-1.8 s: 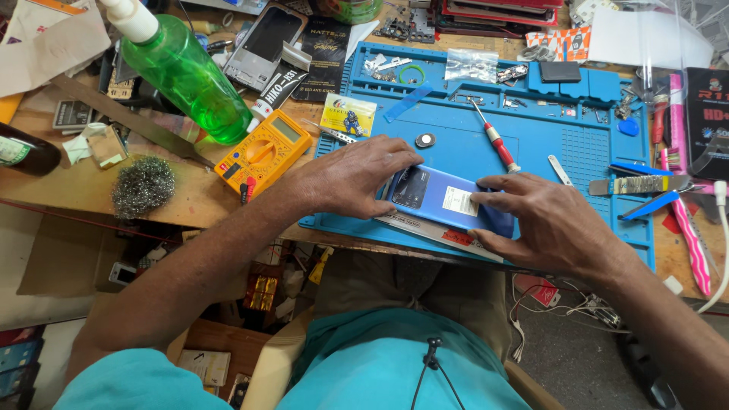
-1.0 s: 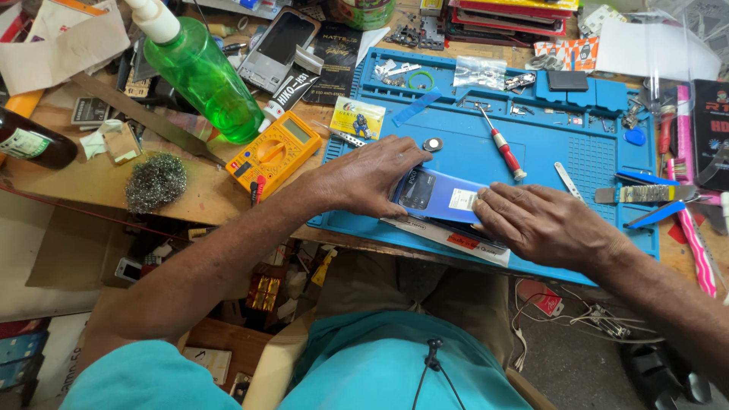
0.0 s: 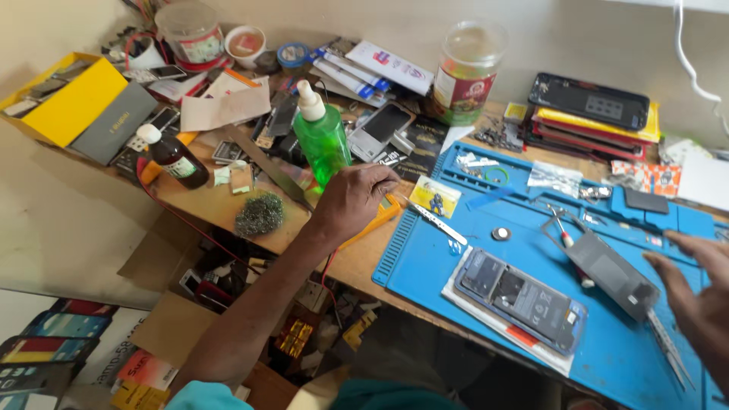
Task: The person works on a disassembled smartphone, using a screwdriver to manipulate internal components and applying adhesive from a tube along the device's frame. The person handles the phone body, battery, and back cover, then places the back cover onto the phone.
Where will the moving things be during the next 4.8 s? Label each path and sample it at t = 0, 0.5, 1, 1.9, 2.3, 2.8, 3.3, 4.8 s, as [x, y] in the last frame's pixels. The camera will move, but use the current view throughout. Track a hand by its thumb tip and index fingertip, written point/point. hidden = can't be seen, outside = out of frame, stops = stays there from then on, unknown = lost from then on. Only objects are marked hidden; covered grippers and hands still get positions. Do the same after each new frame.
black and white adhesive tube: [393, 153] hidden hidden [467, 246] [471, 367] [523, 376] [636, 351] [524, 255]
small white tube cap: hidden hidden hidden hidden hidden [465, 359] [409, 267] hidden
left hand: [391, 186]/[394, 181] [412, 164]/[409, 162] [408, 137]/[412, 130] [436, 260]/[466, 218] [484, 395]/[487, 327] [464, 371]/[463, 352] [415, 273]/[406, 272] [452, 300]/[461, 216]
right hand: [649, 262]/[670, 249] [639, 335]/[661, 315] [685, 325]/[696, 317] [604, 372]/[617, 333] [487, 378]/[496, 332] [549, 392]/[545, 378] [626, 366]/[631, 347] [526, 260]/[530, 246]

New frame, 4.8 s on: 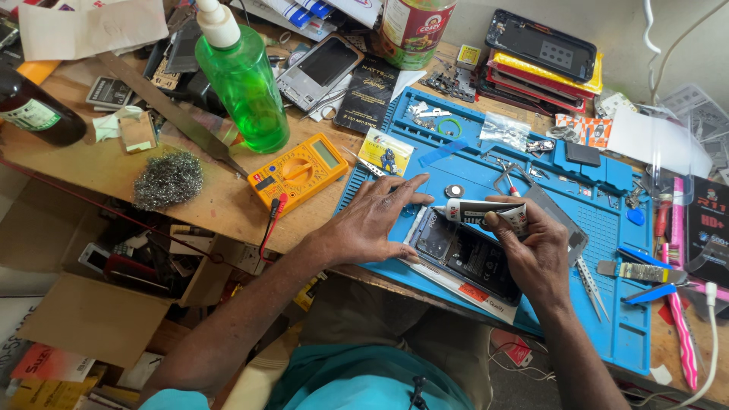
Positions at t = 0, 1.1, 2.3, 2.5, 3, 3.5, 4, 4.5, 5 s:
black and white adhesive tube: [484, 214] [496, 220] [524, 237] [532, 242] [552, 254] [573, 265] [563, 287] [552, 305] [547, 318]
left hand: [413, 262]/[424, 174] [415, 265]/[427, 170] [414, 263]/[428, 176] [411, 262]/[428, 192] [409, 262]/[426, 193] [407, 257]/[425, 184] stops
right hand: [486, 219]/[489, 204] [498, 227]/[499, 212] [528, 242]/[529, 227] [535, 247]/[536, 231] [556, 259]/[559, 240] [576, 273]/[583, 254] [567, 305]/[579, 278] [568, 324]/[566, 300] [573, 341]/[562, 312]

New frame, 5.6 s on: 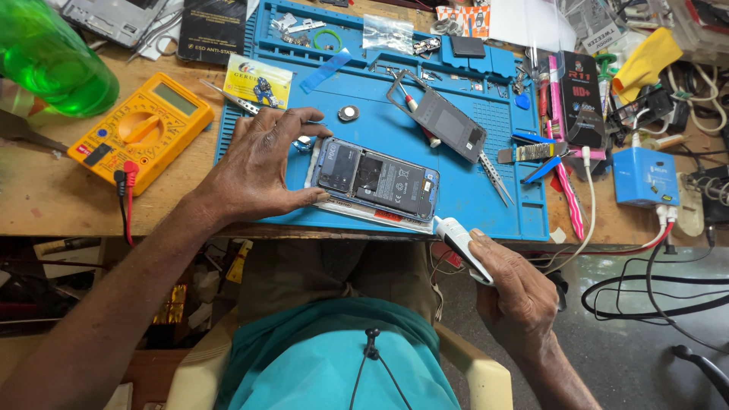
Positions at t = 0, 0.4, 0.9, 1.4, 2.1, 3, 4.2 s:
black and white adhesive tube: [465, 249] [464, 253] [423, 198] [382, 166] [372, 160] [358, 184] [359, 179]
right hand: [487, 261]/[474, 241] [484, 264]/[473, 245] [432, 211]/[441, 186] [383, 176]/[389, 151] [377, 173]/[378, 148] [373, 195]/[363, 169] [366, 187]/[364, 163]

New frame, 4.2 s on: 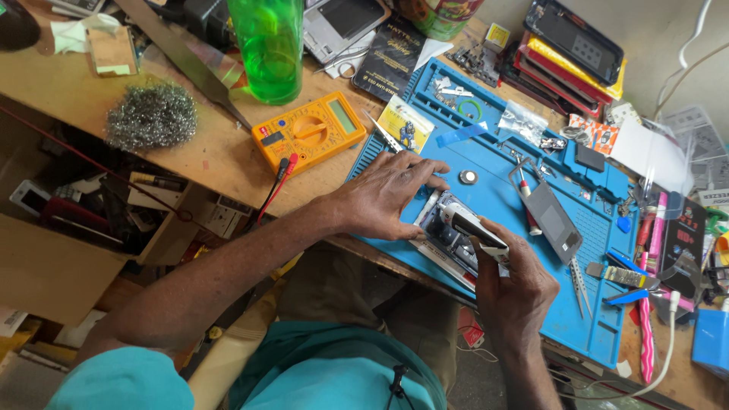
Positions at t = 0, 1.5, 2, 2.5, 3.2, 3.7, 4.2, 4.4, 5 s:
black and white adhesive tube: [476, 232] [478, 266] [487, 275] [499, 287] [519, 306] [536, 320] [546, 326] [552, 327] [580, 307]
left hand: [417, 240]/[445, 173] [404, 233]/[445, 174] [413, 239]/[448, 180] [408, 237]/[448, 180] [410, 238]/[447, 178] [411, 236]/[448, 176] [409, 236]/[447, 177] [410, 236]/[446, 177] [417, 241]/[456, 174]
right hand: [478, 242]/[489, 221] [481, 277]/[488, 255] [490, 286]/[499, 267] [501, 295]/[512, 276] [520, 314]/[532, 296] [536, 331]/[549, 311] [549, 339]/[562, 319] [557, 341]/[571, 320] [586, 313]/[589, 301]

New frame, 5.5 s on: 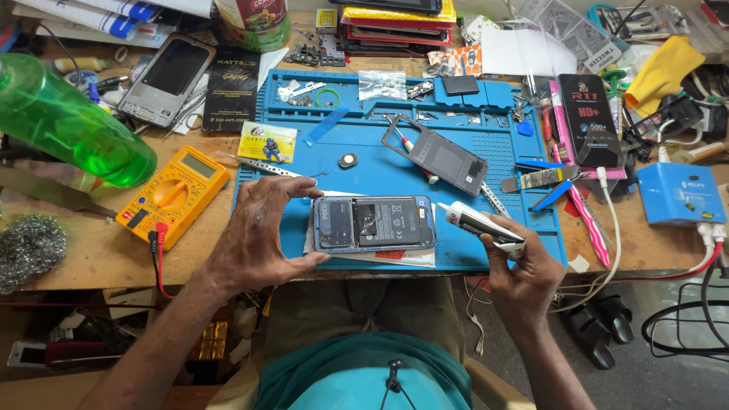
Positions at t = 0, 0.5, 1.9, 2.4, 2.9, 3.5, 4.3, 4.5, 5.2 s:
black and white adhesive tube: [485, 227] [476, 223] [468, 241] [469, 249] [470, 257] [507, 262] [408, 222] stops
right hand: [485, 237]/[496, 221] [476, 233]/[488, 216] [471, 249]/[479, 235] [474, 255]/[478, 242] [476, 263]/[481, 253] [506, 267]/[512, 253] [413, 233]/[419, 215] [412, 233]/[418, 215] [411, 239]/[415, 220]

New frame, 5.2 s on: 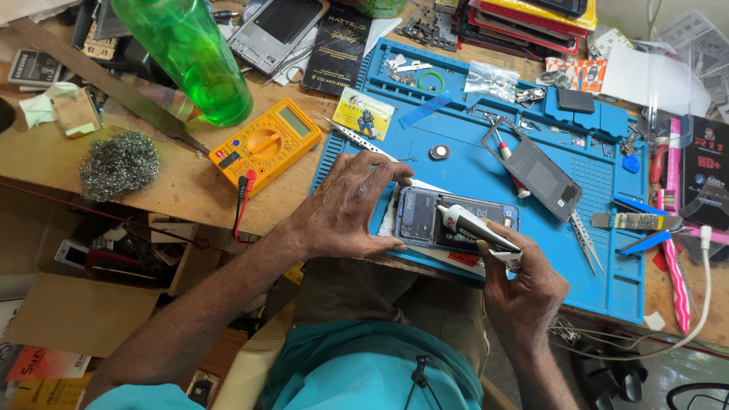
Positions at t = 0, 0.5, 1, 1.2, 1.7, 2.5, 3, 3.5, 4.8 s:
smartphone body with exposed battery: [457, 222] [455, 223] [454, 221] [454, 222] [453, 222] [447, 229] [446, 227] [442, 230] [449, 227]
black and white adhesive tube: [482, 231] [479, 242] [474, 253] [473, 258] [475, 268] [506, 219] [489, 200] [477, 198] [492, 202]
right hand: [483, 244]/[494, 226] [482, 253]/[493, 236] [481, 265]/[489, 247] [480, 270]/[489, 252] [481, 280]/[489, 261] [509, 225]/[515, 209] [491, 202]/[493, 188] [478, 201]/[479, 187] [494, 205]/[497, 189]

